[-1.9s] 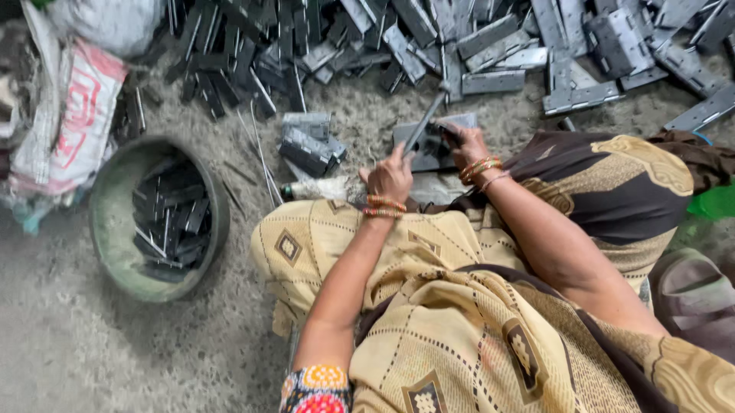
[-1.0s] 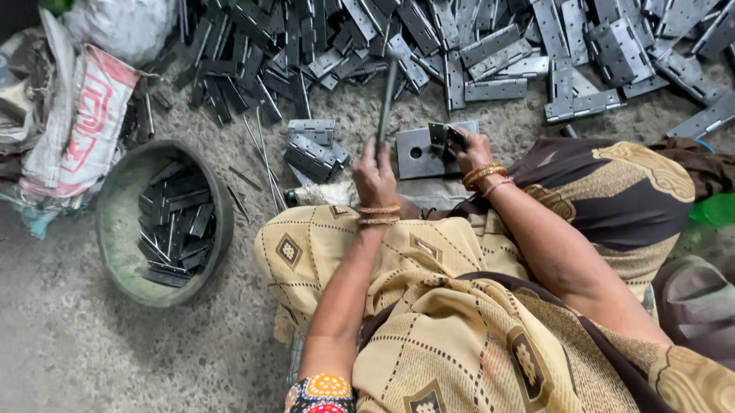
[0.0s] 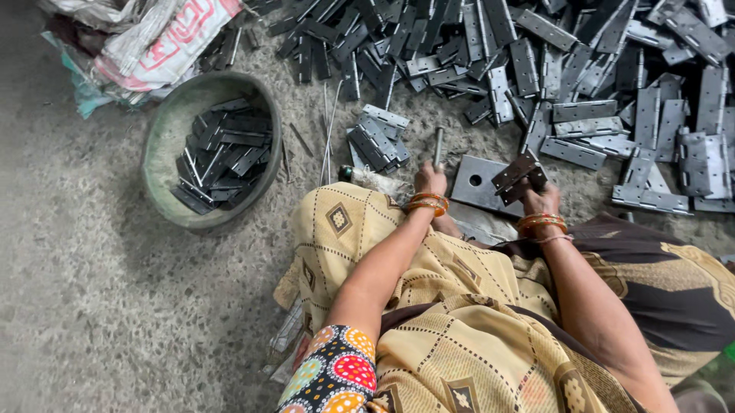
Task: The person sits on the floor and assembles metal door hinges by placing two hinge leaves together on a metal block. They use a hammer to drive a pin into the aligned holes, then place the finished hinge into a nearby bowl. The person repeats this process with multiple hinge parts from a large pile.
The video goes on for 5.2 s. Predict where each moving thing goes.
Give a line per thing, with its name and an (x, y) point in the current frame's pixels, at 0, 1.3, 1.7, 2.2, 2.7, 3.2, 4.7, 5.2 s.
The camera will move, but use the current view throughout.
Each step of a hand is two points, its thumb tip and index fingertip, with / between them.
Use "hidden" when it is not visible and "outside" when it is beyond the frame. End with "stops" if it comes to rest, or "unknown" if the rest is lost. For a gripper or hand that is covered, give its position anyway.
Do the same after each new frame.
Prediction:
dark steel door hinge: (518, 178) (310, 109) (243, 156) (243, 156) (243, 156) (243, 156) hidden hidden
small stack of dark hinges: (373, 143) (373, 143) (382, 143) (387, 145) (391, 136) (393, 140) (201, 130) (201, 130)
small bunch of grey hinges: (386, 120) (386, 120) (386, 120) (386, 120) (386, 120) (386, 120) (386, 120) (396, 141)
left hand: (443, 161)/(437, 161) (314, 136)/(317, 132) (368, 123)/(357, 121) (379, 130)/(356, 108) (379, 135)/(365, 117) (394, 137)/(383, 119) (312, 98)/(314, 95) (393, 125)/(380, 112)
right hand: (523, 179)/(521, 175) (504, 183)/(498, 178) (505, 189)/(500, 184) (512, 194)/(508, 197) (514, 189)/(510, 195) (510, 186)/(506, 191) (515, 186)/(513, 190) (518, 189)/(516, 191)

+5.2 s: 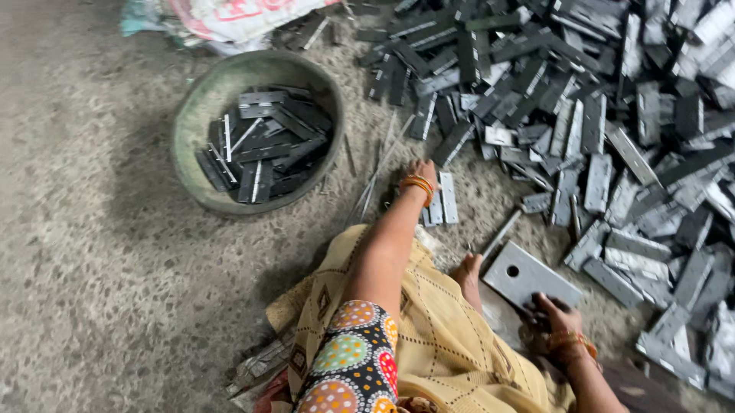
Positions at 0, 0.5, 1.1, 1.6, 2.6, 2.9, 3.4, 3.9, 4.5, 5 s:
small bunch of grey hinges: (438, 200) (440, 205) (446, 208) (450, 193) (273, 106) stops
steel door hinge: (452, 143) (452, 143) (452, 143) (452, 143) (452, 143) (451, 140) (460, 152) (490, 146) (539, 220) (557, 255)
left hand: (438, 183)/(430, 165) (436, 181)/(434, 180) (441, 186)/(442, 190) (450, 187)/(447, 177) (433, 148)/(429, 149) (445, 167)/(434, 152) (451, 172)/(447, 165) (492, 161)/(481, 160) (505, 239)/(504, 232) (520, 269)/(515, 260)
right hand: (541, 295)/(536, 295) (536, 294)/(530, 297) (537, 285)/(530, 287) (539, 286)/(533, 287) (543, 291)/(536, 294) (547, 286)/(536, 297) (548, 290)/(538, 302) (533, 280)/(523, 289) (546, 271)/(549, 269) (529, 255)/(525, 262)

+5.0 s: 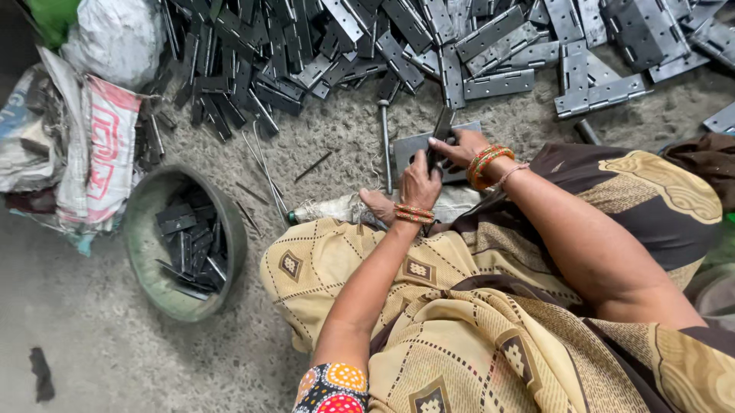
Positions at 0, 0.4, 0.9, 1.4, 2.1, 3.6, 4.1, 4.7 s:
steel door hinge: (440, 135) (435, 142) (437, 150) (436, 153) (433, 159) (435, 160) (424, 151) (424, 151)
left hand: (434, 166)/(424, 162) (424, 156)/(426, 151) (428, 164)/(423, 161) (428, 166)/(422, 158) (424, 168)/(425, 168) (418, 149)/(412, 141) (415, 107)/(389, 93) (412, 110)/(389, 95)
right hand: (433, 145)/(446, 144) (431, 138)/(437, 128) (440, 145)/(441, 142) (438, 144)/(438, 137) (440, 149)/(438, 148) (442, 154)/(444, 138) (435, 148)/(435, 131) (434, 146)/(435, 131)

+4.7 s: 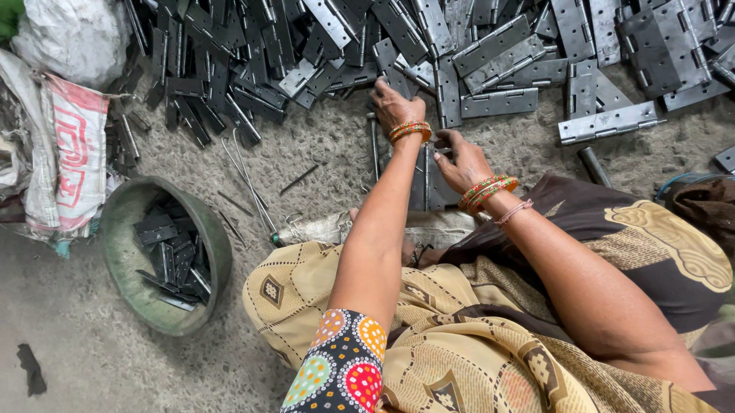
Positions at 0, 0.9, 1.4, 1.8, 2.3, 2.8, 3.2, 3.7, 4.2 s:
steel door hinge: (393, 69) (394, 74) (386, 104) (326, 121) (386, 161) (418, 186) (416, 203) (412, 207) (409, 201)
left hand: (413, 99)/(384, 81) (415, 104)/(382, 76) (383, 131)/(387, 135) (342, 121)/(346, 110) (393, 173)/(384, 166) (423, 181)/(414, 169) (419, 191)/(417, 178) (403, 194)/(403, 185) (401, 176)/(415, 169)
right hand: (437, 154)/(440, 132) (441, 151)/(443, 129) (441, 149)/(447, 125) (440, 146)/(447, 125) (445, 136)/(450, 114) (425, 152)/(430, 141) (428, 168)/(435, 155) (440, 169)/(438, 158) (437, 173)/(433, 162)

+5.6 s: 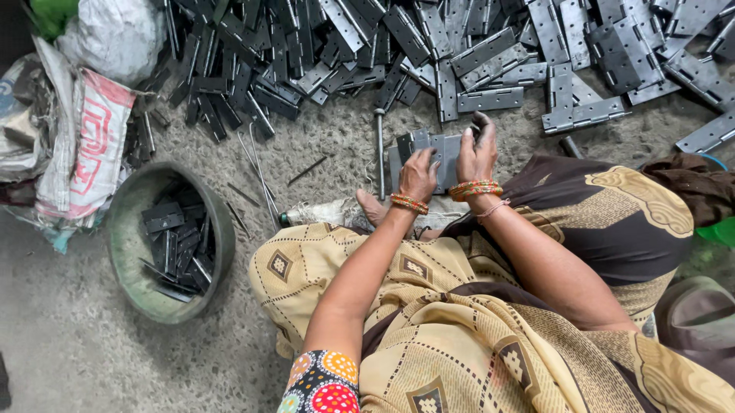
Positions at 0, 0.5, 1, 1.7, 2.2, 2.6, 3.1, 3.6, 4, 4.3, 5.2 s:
steel door hinge: (446, 158) (446, 158) (446, 158) (446, 158) (446, 158) (446, 158) (446, 158) (446, 158) hidden hidden (421, 166)
steel door hinge: (447, 92) (440, 94) (447, 98) (425, 152) (427, 152) (429, 150) (426, 152) (453, 127) (477, 126) (470, 131) (470, 146)
left hand: (436, 164)/(433, 150) (457, 127)/(433, 101) (448, 113)/(441, 108) (404, 164)/(415, 161) (425, 171)/(426, 163) (431, 175)/(422, 157) (429, 174)/(417, 154) (415, 171)/(408, 164) (413, 176)/(391, 158) (413, 177)/(393, 152) (423, 182)/(410, 163)
right hand: (470, 130)/(478, 114) (483, 115)/(487, 101) (482, 114)/(483, 100) (433, 133)/(423, 134) (432, 136)/(426, 138) (438, 133)/(428, 143) (432, 134)/(431, 133) (444, 125)/(461, 115) (469, 134)/(491, 119) (469, 136)/(491, 120) (433, 169)/(460, 151)

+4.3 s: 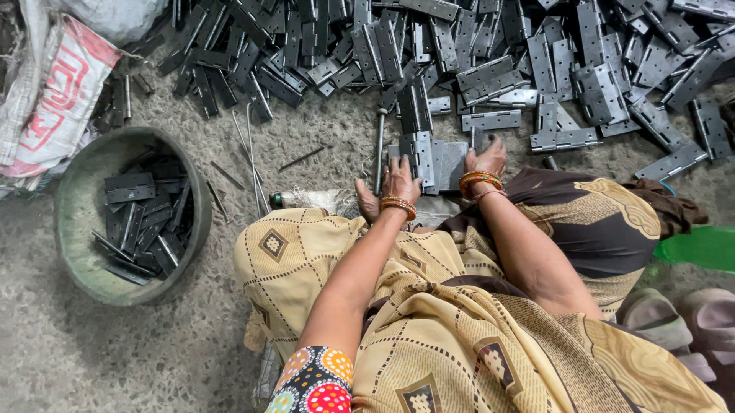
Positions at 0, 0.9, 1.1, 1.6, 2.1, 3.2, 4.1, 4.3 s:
long steel bolt-like hammer: (380, 149) (380, 149) (380, 149) (380, 149) (380, 149) (380, 149) (379, 142) (389, 123)
steel door hinge: hidden (437, 164) (435, 162) (430, 156) (425, 159) (439, 153) (433, 154) (432, 150)
steel door hinge: (417, 159) (430, 164) (429, 162) (428, 153) (423, 157) (439, 151) (433, 152) (432, 148)
left hand: (419, 180)/(403, 154) (427, 187)/(416, 168) (423, 182)/(409, 168) (421, 179)/(413, 162) (410, 174)/(402, 153) (373, 166)/(367, 155) (379, 159)/(372, 159) (384, 148)/(383, 151)
right hand: (473, 149)/(494, 137) (436, 175)/(462, 162) (438, 174)/(465, 162) (432, 167)/(449, 156) (424, 170)/(435, 151) (430, 159)/(436, 145) (427, 161)/(431, 146) (427, 158)/(430, 142)

